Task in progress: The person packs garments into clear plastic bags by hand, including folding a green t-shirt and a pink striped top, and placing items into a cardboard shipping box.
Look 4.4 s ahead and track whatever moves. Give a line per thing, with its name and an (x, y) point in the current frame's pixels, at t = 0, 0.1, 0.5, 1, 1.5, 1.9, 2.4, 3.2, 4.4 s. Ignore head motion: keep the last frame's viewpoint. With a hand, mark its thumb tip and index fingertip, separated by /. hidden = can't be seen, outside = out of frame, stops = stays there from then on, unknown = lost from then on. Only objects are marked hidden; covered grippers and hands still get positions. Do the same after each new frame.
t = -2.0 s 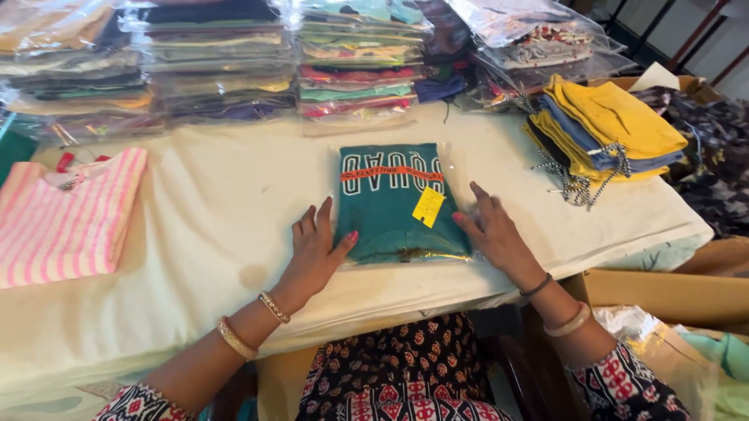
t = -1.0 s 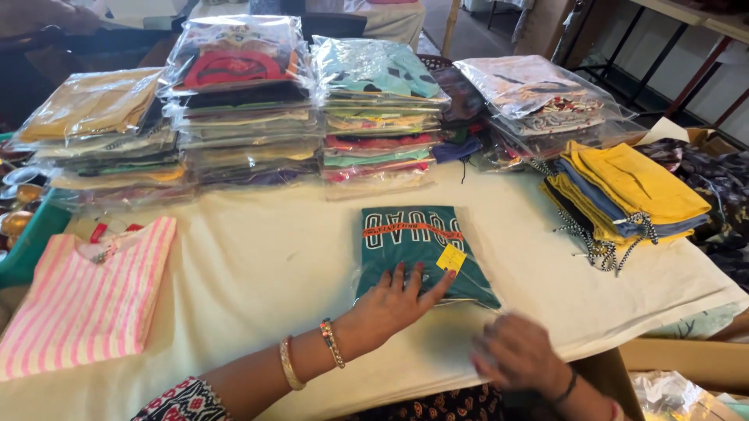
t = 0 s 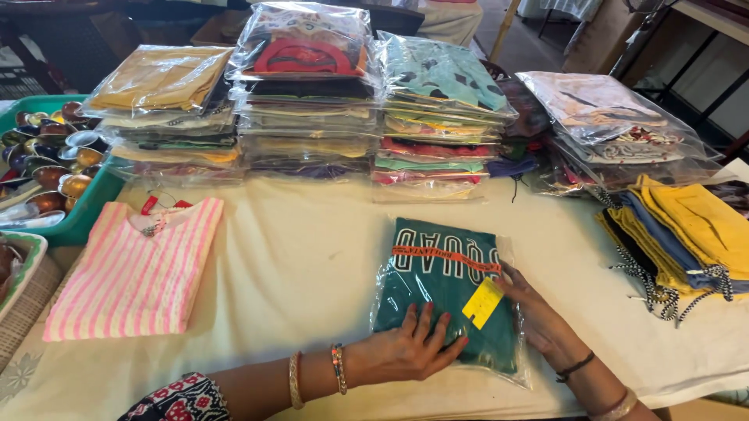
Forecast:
green SQUAD t-shirt in clear plastic bag: (447, 294) (446, 293) (438, 258) (413, 272) (419, 273) (440, 216) (463, 43) (433, 60) hidden
left hand: (438, 353)/(462, 331) (425, 363)/(462, 336) (384, 266)/(366, 223) (375, 278)/(370, 241) (381, 281)/(368, 234) (407, 233)/(393, 179) (430, 58)/(417, 0) (433, 79)/(412, 54) (468, 297)/(493, 271)
right hand: (519, 266)/(492, 265) (486, 286)/(493, 260) (484, 267)/(497, 215) (456, 259)/(459, 225) (462, 290)/(463, 243) (490, 238)/(482, 201) (517, 72)/(521, 30) (484, 87)/(488, 79) outside

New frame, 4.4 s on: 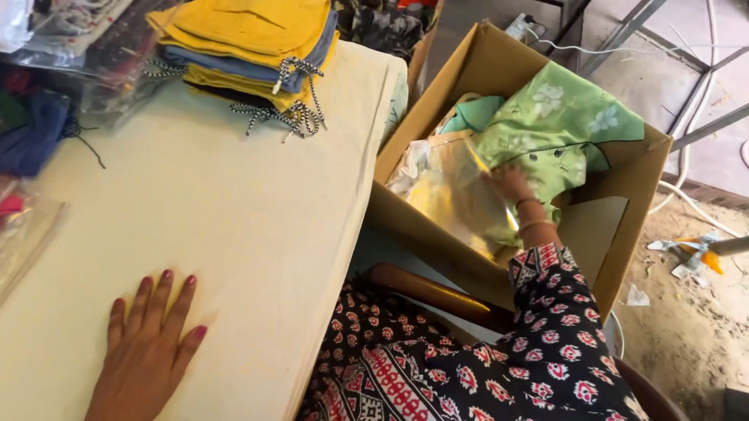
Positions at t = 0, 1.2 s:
grey camouflage garment: (380, 23) outside
left hand: (200, 329)/(188, 279) (208, 343)/(189, 297)
right hand: (483, 173)/(492, 163) (378, 37)/(392, 21)

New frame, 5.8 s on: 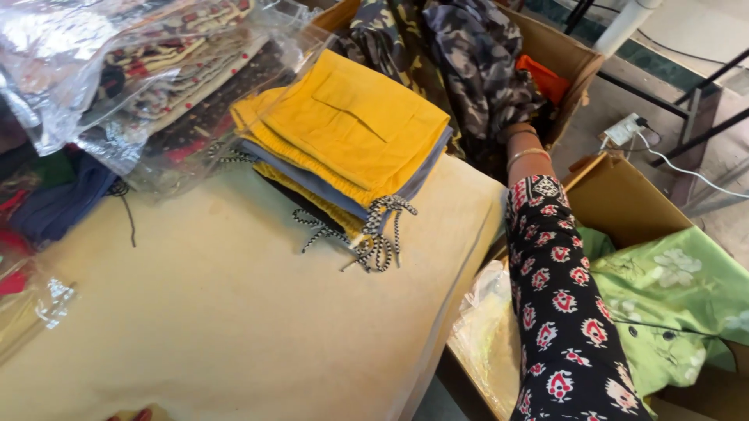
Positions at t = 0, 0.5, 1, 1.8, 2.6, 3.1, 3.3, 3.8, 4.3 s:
pink striped top with tie strings: hidden hidden hidden (524, 274) (435, 243) outside outside outside hidden
grey camouflage garment: (480, 64) (497, 69) (497, 69) (427, 54) stops
right hand: (479, 113)/(493, 93) (484, 75)/(491, 64) (563, 75)/(552, 81) (565, 358)/(527, 337) (456, 264)/(448, 225) (205, 369)/(140, 363) outside outside outside

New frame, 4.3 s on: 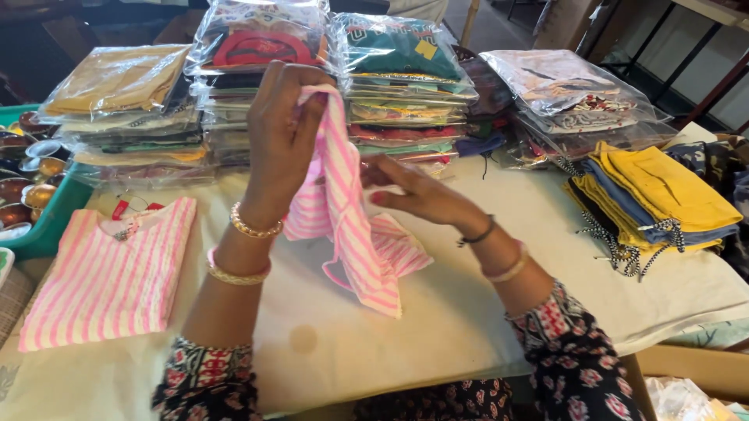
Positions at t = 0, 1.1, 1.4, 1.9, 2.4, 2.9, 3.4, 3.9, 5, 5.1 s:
pink striped top with tie strings: (349, 210) (402, 182) (409, 173) (412, 192) (372, 159) (382, 132) (398, 179) (395, 173) (395, 212) (375, 236)
left hand: (317, 93)/(320, 83) (330, 122)/(318, 117) (310, 131)/(292, 136) (373, 152)/(366, 145) (279, 96)/(273, 95) (275, 87)/(263, 87) (381, 170)/(380, 139) (362, 135)/(368, 128) (327, 172)/(331, 166) (314, 210)/(313, 206)
right hand: (371, 197)/(356, 176) (447, 149)/(437, 128) (464, 110)/(470, 96) (417, 131)/(417, 118) (465, 133)/(469, 124) (505, 93)/(508, 79) (401, 138)/(391, 124) (401, 150)/(391, 109) (437, 286)/(399, 255) (407, 256)/(394, 242)

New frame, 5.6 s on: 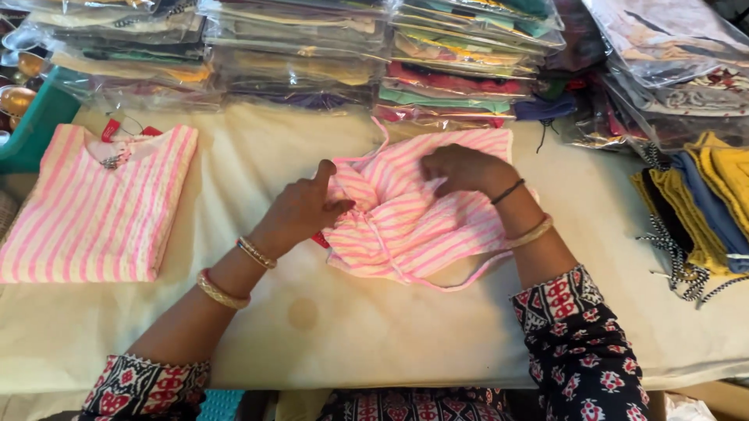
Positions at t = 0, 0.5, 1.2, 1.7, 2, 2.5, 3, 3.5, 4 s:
pink striped top with tie strings: (419, 208) (430, 203) (434, 206) (454, 200) stops
left hand: (351, 207)/(330, 175) (366, 216)/(357, 158) (359, 207)/(363, 190) (372, 222)/(369, 208) (375, 225)/(372, 194) (369, 214)/(367, 207) (369, 212)/(360, 205) stops
right hand: (436, 199)/(429, 178) (474, 164)/(493, 126) (440, 171)/(439, 163) (384, 219)/(385, 209) (381, 202)/(379, 200) (381, 212)/(378, 192) (376, 216)/(373, 196) (381, 213)/(380, 198) (377, 201)/(375, 190)

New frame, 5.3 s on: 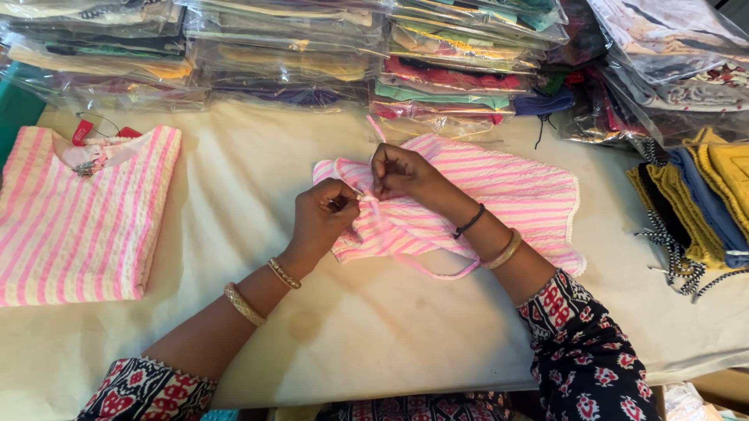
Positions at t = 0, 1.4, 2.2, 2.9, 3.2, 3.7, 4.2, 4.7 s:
left hand: (356, 207)/(355, 202) (360, 207)/(354, 193) (355, 203)/(361, 193) (351, 187)/(347, 184) (358, 196)/(358, 187) (349, 185)/(351, 178) (357, 191)/(356, 183) (337, 184)/(342, 162)
right hand: (384, 184)/(381, 176) (376, 186)/(371, 174) (378, 196)/(375, 180) (387, 185)/(393, 172) (380, 190)/(381, 180) (384, 175)/(384, 163) (381, 184)/(372, 171) (399, 167)/(398, 155)

